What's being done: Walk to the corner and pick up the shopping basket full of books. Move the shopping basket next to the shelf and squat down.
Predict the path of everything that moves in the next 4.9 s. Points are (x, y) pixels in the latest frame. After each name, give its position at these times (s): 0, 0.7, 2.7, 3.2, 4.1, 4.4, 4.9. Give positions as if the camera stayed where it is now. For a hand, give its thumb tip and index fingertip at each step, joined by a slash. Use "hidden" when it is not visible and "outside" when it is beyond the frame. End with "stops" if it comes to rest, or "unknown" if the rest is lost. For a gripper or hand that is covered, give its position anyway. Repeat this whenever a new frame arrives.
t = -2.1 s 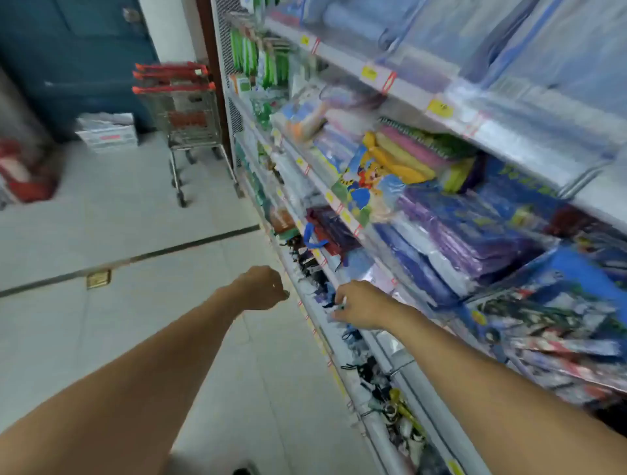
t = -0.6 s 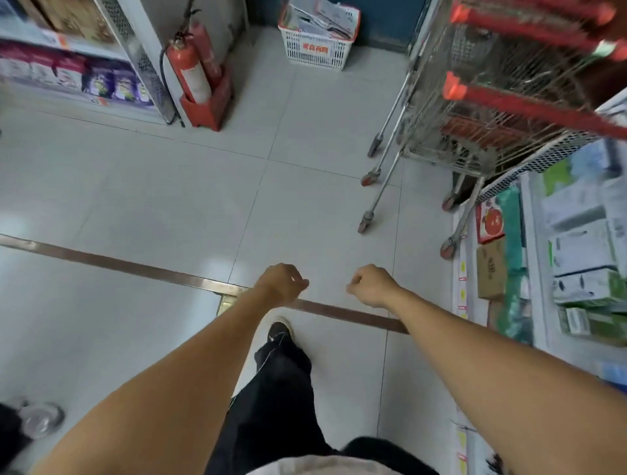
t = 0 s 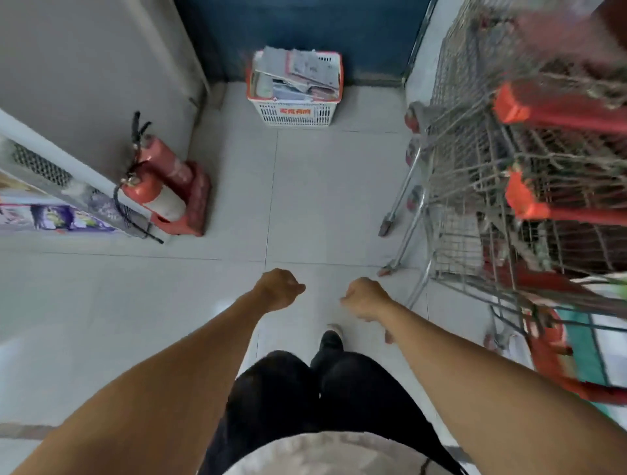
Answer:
white shopping basket with orange rim: (295, 92) (295, 92) (313, 75) (328, 140) (330, 400) outside outside
white notebook with purple cartoon stickers: (313, 68) (313, 68) (332, 33) (336, 116) (322, 471) outside outside
pink cartoon notebook: hidden outside (307, 0) (339, 63) (383, 438) outside outside
white notebook with small line sketch: (273, 63) (273, 63) (299, 33) (346, 88) (399, 395) outside outside
lavender notebook with clouds: hidden hidden (284, 49) (285, 95) (312, 358) outside outside
left hand: (303, 285)/(295, 291) (264, 60)/(262, 70) (288, 15)/(283, 29) (346, 60)/(343, 64) (416, 396)/(421, 373) outside outside
right hand: (344, 302)/(351, 309) (304, 62)/(299, 61) (338, 32)/(351, 65) (330, 132)/(321, 164) (299, 473)/(267, 473) outside outside

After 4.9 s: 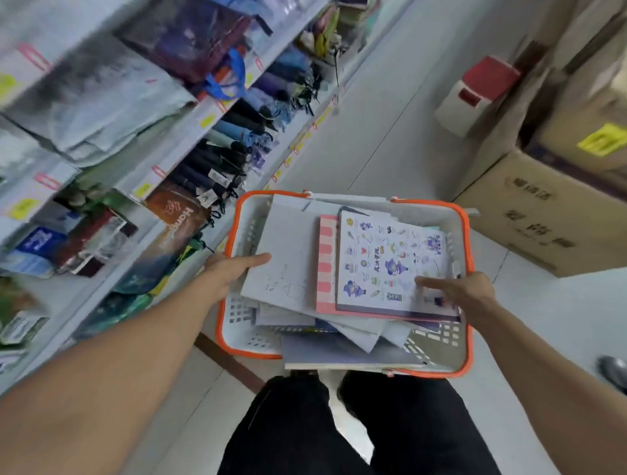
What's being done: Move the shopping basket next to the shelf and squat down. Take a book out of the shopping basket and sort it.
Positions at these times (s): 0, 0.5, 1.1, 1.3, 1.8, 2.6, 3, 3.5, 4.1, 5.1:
white shopping basket with orange rim: (347, 284) (375, 147) (400, 49) (404, 40) (407, 14) (417, 30) (409, 59) (396, 61) (403, 71) (403, 71)
white notebook with purple cartoon stickers: (394, 265) (423, 85) outside outside outside outside (413, 17) (408, 17) (408, 29) (402, 8)
pink cartoon notebook: (326, 264) (371, 92) outside outside outside outside (406, 37) (400, 33) (399, 45) (399, 45)
white notebook with small line sketch: (285, 257) (360, 31) outside outside outside outside (404, 25) (401, 6) outside outside
lavender notebook with clouds: (338, 353) (389, 173) (418, 53) (433, 36) (441, 1) (449, 21) (436, 56) (425, 55) (426, 66) (426, 66)
left hand: (262, 258)/(243, 259) (329, 87)/(312, 106) outside/(344, 11) outside/(352, 15) outside/(362, 5) (407, 6)/(402, 28) (399, 43)/(391, 67) (384, 36)/(375, 48) (398, 44)/(394, 45) (406, 2)/(400, 6)
right hand: (414, 279)/(444, 291) (440, 94)/(461, 107) outside outside outside outside (421, 15)/(426, 13) (415, 19)/(403, 8) (399, 32)/(391, 31) outside

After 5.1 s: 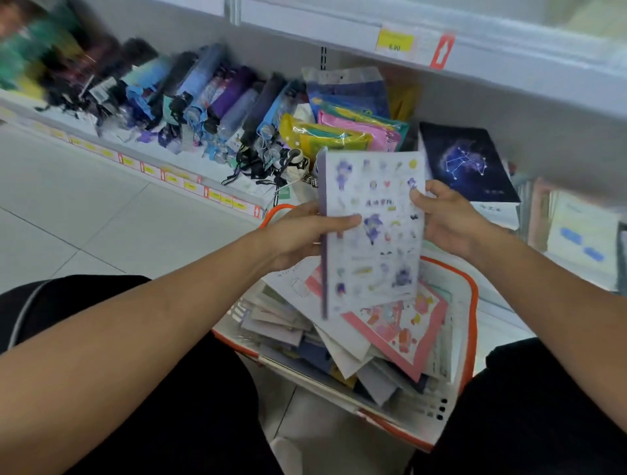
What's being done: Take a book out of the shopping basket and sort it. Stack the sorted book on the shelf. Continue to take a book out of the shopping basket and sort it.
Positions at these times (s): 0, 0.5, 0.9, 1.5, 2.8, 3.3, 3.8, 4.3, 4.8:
white notebook with purple cartoon stickers: (372, 232) (292, 210) (270, 188) (226, 180) hidden hidden hidden hidden hidden
pink cartoon notebook: (397, 325) (383, 299) (427, 247) (305, 176) outside outside outside outside hidden
white notebook with small line sketch: (304, 296) (304, 296) (304, 296) (304, 296) (304, 296) (304, 296) (304, 296) (304, 296) (334, 292)
left hand: (356, 220)/(355, 216) (280, 209)/(274, 200) (250, 183)/(243, 176) (257, 118)/(267, 145) outside outside outside outside (282, 239)/(266, 243)
right hand: (409, 191)/(408, 190) (379, 302)/(397, 273) (439, 218)/(436, 212) (349, 167)/(341, 176) outside outside outside outside (322, 261)/(343, 246)

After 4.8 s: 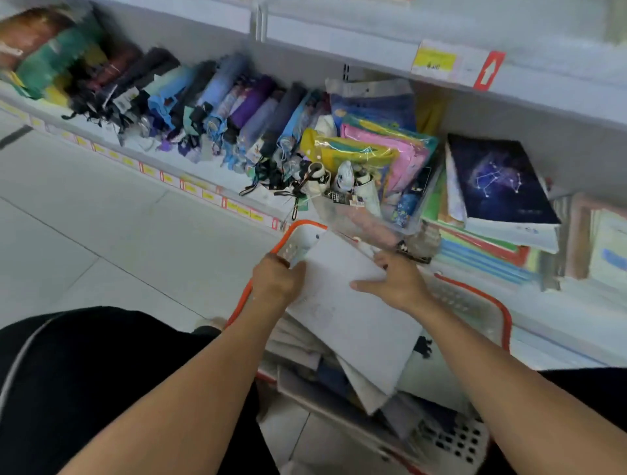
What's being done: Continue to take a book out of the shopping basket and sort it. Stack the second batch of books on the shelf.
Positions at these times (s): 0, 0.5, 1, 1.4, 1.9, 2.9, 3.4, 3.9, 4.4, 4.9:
white notebook with small line sketch: (353, 309) (362, 307) (320, 268) (281, 269) (254, 215) hidden hidden hidden hidden hidden
lavender notebook with clouds: (328, 402) (328, 402) (328, 402) (343, 411) (366, 239) (377, 129) outside outside outside outside
left hand: (303, 261)/(286, 264) (311, 268)/(295, 264) (310, 268)/(305, 257) (281, 265)/(272, 256) (278, 219)/(279, 206) (311, 140)/(294, 113) outside outside outside outside
right hand: (345, 286)/(367, 270) (381, 276)/(399, 269) (347, 274)/(372, 257) (316, 395)/(325, 392) (421, 194)/(402, 181) (434, 98)/(451, 70) outside outside outside (388, 1)/outside

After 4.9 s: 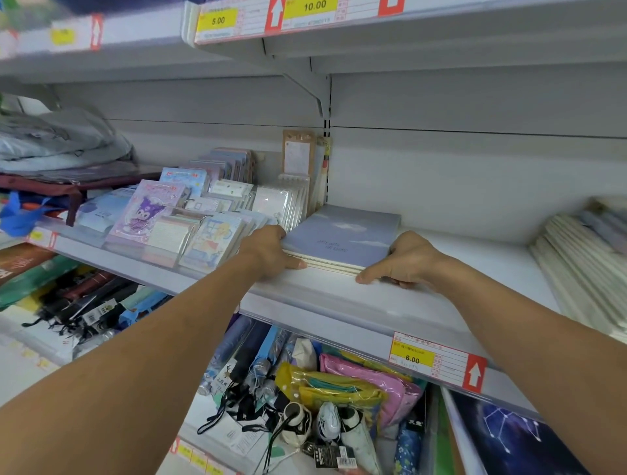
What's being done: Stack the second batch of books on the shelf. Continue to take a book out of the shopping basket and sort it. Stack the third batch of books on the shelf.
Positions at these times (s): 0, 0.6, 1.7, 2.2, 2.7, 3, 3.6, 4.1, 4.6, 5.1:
lavender notebook with clouds: (343, 236) (347, 236) hidden hidden (340, 276) stops
left hand: (306, 263)/(285, 238) (307, 265)/(287, 239) outside outside outside outside outside outside outside outside/(258, 455)
right hand: (355, 282)/(380, 274) (362, 280)/(383, 271) outside outside outside outside outside outside outside outside

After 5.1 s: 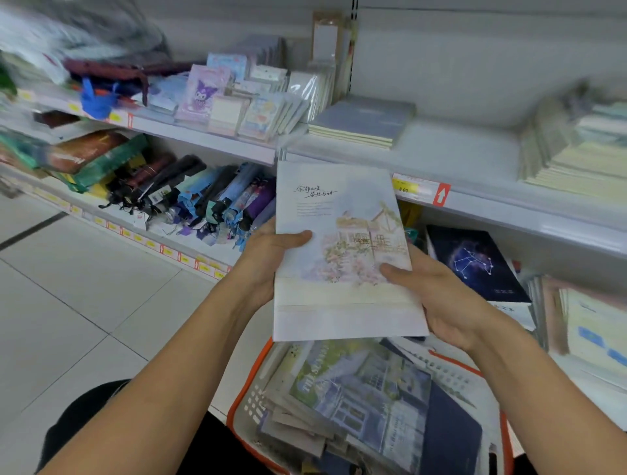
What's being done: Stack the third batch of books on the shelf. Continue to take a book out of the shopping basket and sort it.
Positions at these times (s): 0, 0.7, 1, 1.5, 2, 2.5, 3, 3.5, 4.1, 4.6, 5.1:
white notebook with pastel watercolor cover: (345, 251) (366, 94) (362, 97) (364, 99) (363, 108) (361, 128) stops
notebook with blue house illustration: (358, 400) (358, 400) (358, 400) (358, 400) (358, 400) (358, 400) (362, 399) (375, 402) (326, 302) (306, 298) (313, 269)
navy notebook with flowers: (452, 436) (452, 436) (452, 436) (452, 436) (452, 436) (452, 436) (452, 436) (452, 436) (452, 436) (412, 415) (367, 298)
left hand: (310, 238)/(311, 214) (318, 110)/(323, 119) (338, 135)/(320, 127) (331, 130)/(314, 120) (326, 133)/(312, 120) (347, 243)/(340, 248) (323, 353)/(294, 354) (324, 366)/(305, 361) (324, 309)/(322, 310) (300, 300)/(299, 302) (328, 279)/(334, 289)
right hand: (381, 265)/(372, 235) (385, 122)/(387, 120) (360, 141)/(379, 131) (373, 143)/(402, 133) (381, 154)/(395, 143) (358, 268)/(363, 267) (364, 395)/(389, 347) (384, 384)/(397, 374) (381, 330)/(387, 343) (399, 388)/(403, 371) (403, 279)/(392, 275)

